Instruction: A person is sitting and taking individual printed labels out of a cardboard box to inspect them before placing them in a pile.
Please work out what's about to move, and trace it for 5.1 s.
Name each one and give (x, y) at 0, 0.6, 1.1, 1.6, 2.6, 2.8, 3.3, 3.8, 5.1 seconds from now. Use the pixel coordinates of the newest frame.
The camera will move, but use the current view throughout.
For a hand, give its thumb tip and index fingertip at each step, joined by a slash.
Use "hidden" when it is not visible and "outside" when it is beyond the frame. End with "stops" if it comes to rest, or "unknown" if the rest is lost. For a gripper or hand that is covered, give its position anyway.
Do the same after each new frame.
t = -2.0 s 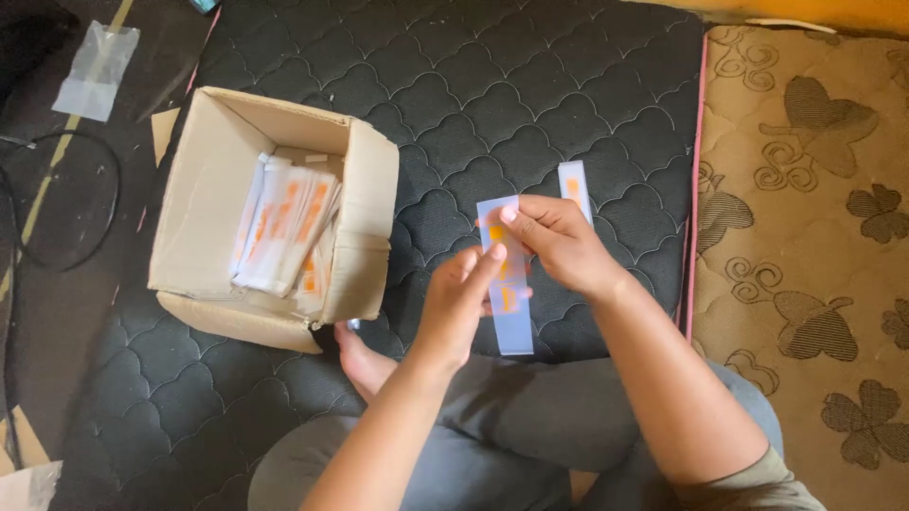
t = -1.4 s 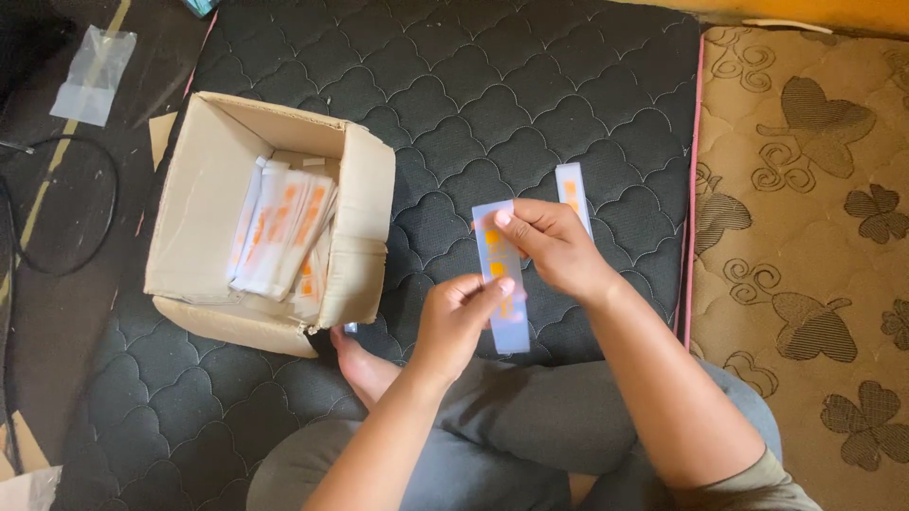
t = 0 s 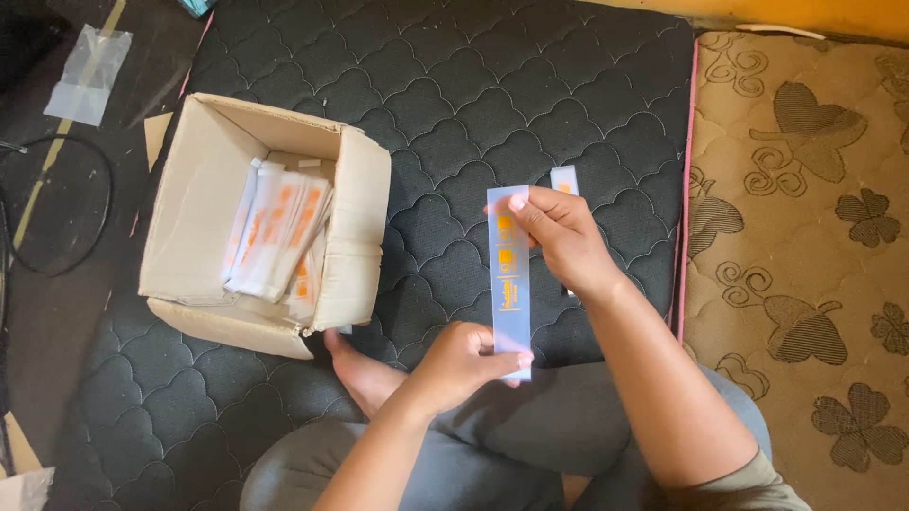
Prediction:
translucent label with orange print: (510, 282) (510, 281) (502, 241) (509, 258) (532, 271) (527, 269) (510, 262) (496, 256) (448, 276)
left hand: (534, 362)/(529, 372) (517, 373)/(517, 375) (417, 269)/(423, 265) (422, 270)/(426, 266) (446, 285)/(447, 285) (435, 282)/(437, 282) (420, 273)/(422, 274) (406, 270)/(408, 272) (494, 291)/(478, 257)
right hand: (510, 201)/(492, 213) (522, 196)/(510, 201) (608, 226)/(599, 227) (552, 281)/(531, 233) (494, 273)/(486, 252) (508, 266)/(498, 243) (524, 256)/(511, 235) (551, 247)/(534, 227) (516, 269)/(497, 247)

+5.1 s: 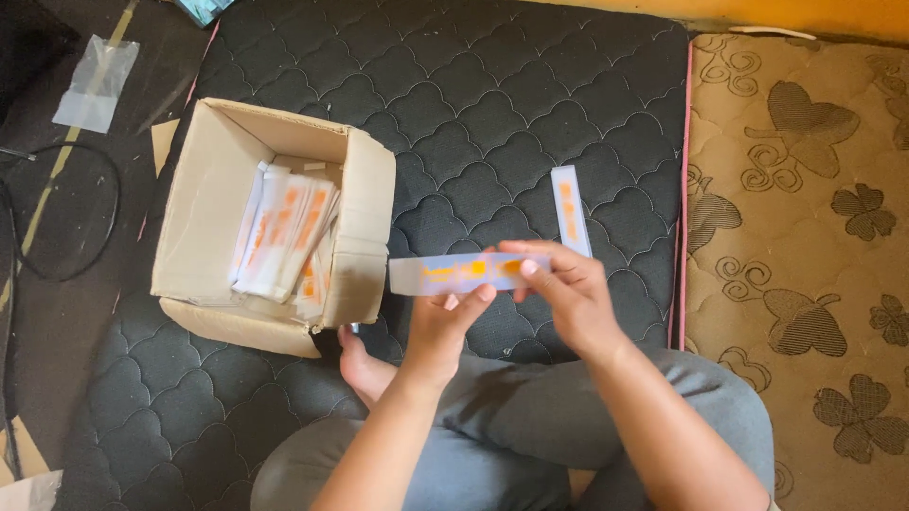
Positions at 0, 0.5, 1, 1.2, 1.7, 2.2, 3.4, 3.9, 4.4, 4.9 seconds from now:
translucent label with orange print: (454, 274) (450, 284) (453, 274) (455, 268) (469, 255) (477, 248) (574, 212) (570, 225) stops
left hand: (500, 288)/(483, 255) (498, 290)/(489, 273) (476, 277)/(473, 262) (460, 267)/(463, 257) (418, 258)/(431, 249) (408, 254)/(403, 238) (558, 288)/(553, 271) (564, 289)/(554, 277) (566, 286)/(557, 276) (562, 289)/(564, 280)
right hand: (522, 266)/(503, 244) (507, 275)/(492, 255) (525, 261)/(509, 243) (532, 257)/(516, 238) (548, 248)/(533, 228) (551, 240)/(541, 221) (576, 156)/(573, 140) (574, 180)/(570, 166) stops

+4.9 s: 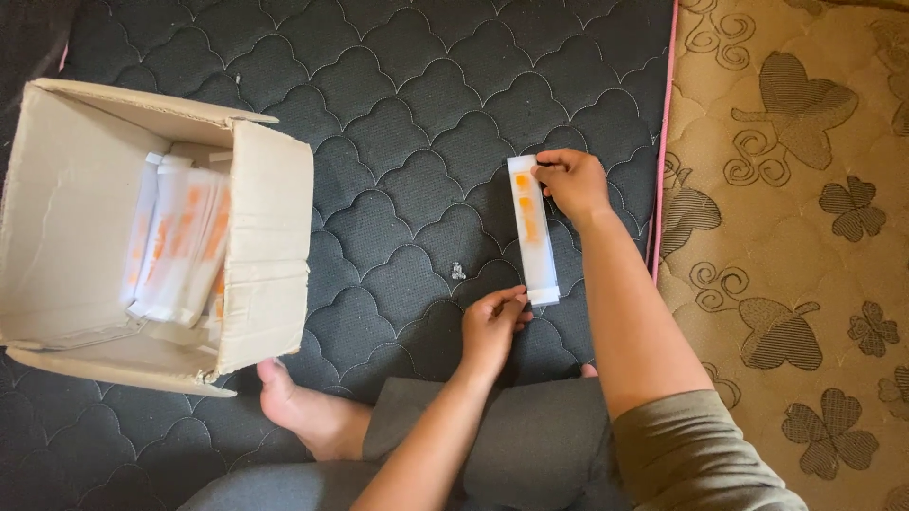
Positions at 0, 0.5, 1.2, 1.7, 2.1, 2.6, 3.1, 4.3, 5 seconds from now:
translucent label with orange print: hidden hidden hidden hidden (163, 227) (267, 289) (437, 315) (422, 298) (456, 337)
left hand: (520, 302)/(523, 290) (464, 282)/(467, 268) (175, 276)/(175, 263) (173, 280)/(193, 276) (156, 263)/(175, 264) (252, 358)/(274, 313) (431, 360)/(440, 340) (328, 320)/(318, 283) (382, 352)/(368, 309)
right hand: (538, 175)/(538, 160) (518, 141)/(518, 125) (102, 259)/(99, 243) (244, 229)/(221, 205) (185, 240)/(178, 219) (343, 387)/(329, 332) (498, 243)/(432, 272) (495, 314)/(434, 272) (386, 364)/(372, 329)

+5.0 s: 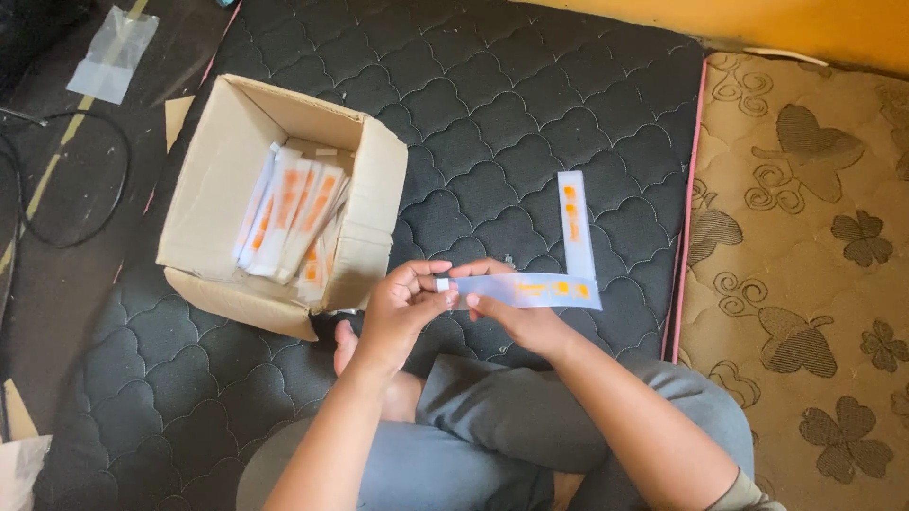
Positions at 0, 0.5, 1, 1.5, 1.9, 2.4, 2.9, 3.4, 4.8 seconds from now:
translucent label with orange print: (518, 290) (525, 284) (519, 274) (516, 268) (509, 262) (504, 260) (491, 254) (443, 289) (461, 266)
left hand: (456, 298)/(446, 265) (453, 298)/(446, 266) (441, 289)/(430, 259) (436, 288)/(427, 257) (432, 286)/(421, 255) (428, 283)/(416, 254) (382, 271)/(412, 230) (493, 308)/(481, 269) (439, 272)/(444, 262)
right hand: (463, 302)/(451, 278) (473, 291)/(458, 276) (494, 276)/(475, 258) (534, 264)/(511, 248) (569, 249)/(544, 234) (578, 244)/(557, 226) (571, 242)/(553, 223) (498, 285)/(481, 263) (535, 264)/(523, 243)

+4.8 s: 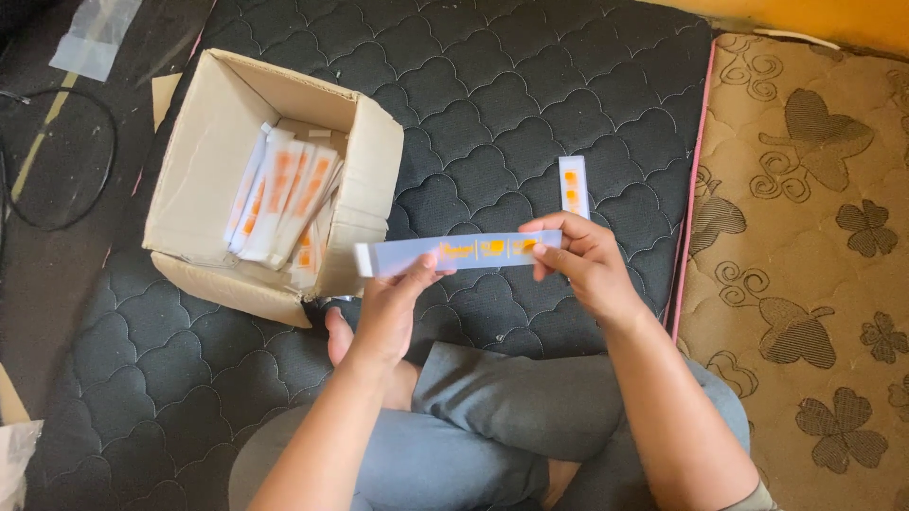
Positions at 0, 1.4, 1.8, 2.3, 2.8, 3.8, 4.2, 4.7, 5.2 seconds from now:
translucent label with orange print: (457, 253) (487, 231) (485, 229) (492, 230) (545, 268) (539, 267) (516, 261) (484, 250) (465, 237)
left hand: (434, 259)/(440, 249) (390, 253)/(389, 248) (398, 252)/(393, 231) (405, 258)/(398, 237) (454, 286)/(449, 268) (447, 280)/(444, 268) (423, 270)/(422, 259) (394, 257)/(391, 246) (381, 250)/(356, 226)
right hand: (533, 252)/(522, 230) (565, 230)/(560, 213) (582, 235)/(560, 213) (575, 237)/(549, 189) (486, 282)/(473, 249) (494, 267)/(475, 254) (506, 258)/(484, 243) (526, 247)/(499, 229) (544, 234)/(515, 217)

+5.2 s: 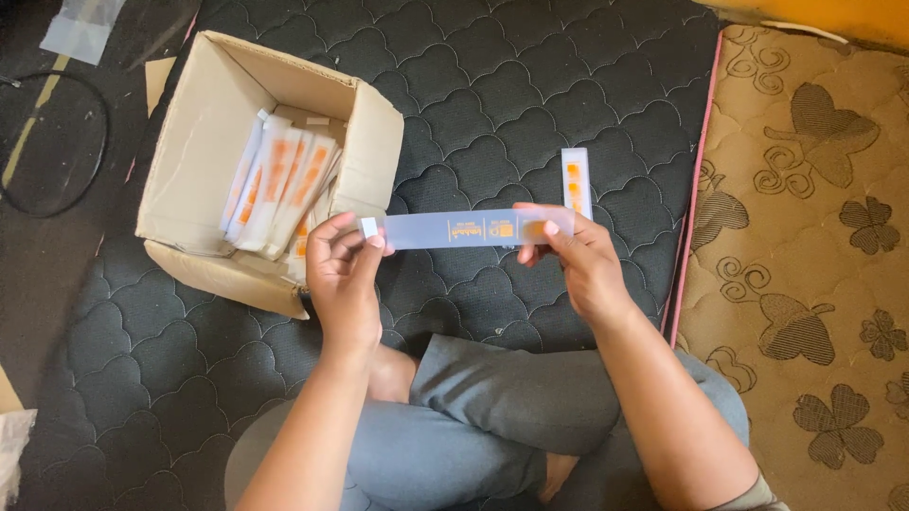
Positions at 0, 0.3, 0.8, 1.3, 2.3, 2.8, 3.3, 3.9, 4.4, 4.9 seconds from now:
translucent label with orange print: (467, 229) (465, 228) (459, 229) (420, 267) (428, 265) (448, 250) (460, 241) (460, 238) (491, 232) (517, 232)
left hand: (381, 240)/(355, 216) (379, 239)/(354, 215) (368, 236)/(355, 208) (459, 266)/(465, 236) (470, 262)/(470, 249) (438, 251)/(443, 244) (416, 238)/(412, 228) (396, 236)/(402, 221) (421, 248)/(417, 237) (459, 274)/(458, 268)
right hand: (547, 227)/(519, 209) (548, 225)/(524, 204) (547, 224)/(528, 204) (508, 252)/(487, 234) (516, 256)/(495, 237) (535, 244)/(516, 224) (545, 237)/(526, 214) (527, 249)/(526, 225) (550, 220)/(556, 210) (569, 198)/(575, 196)

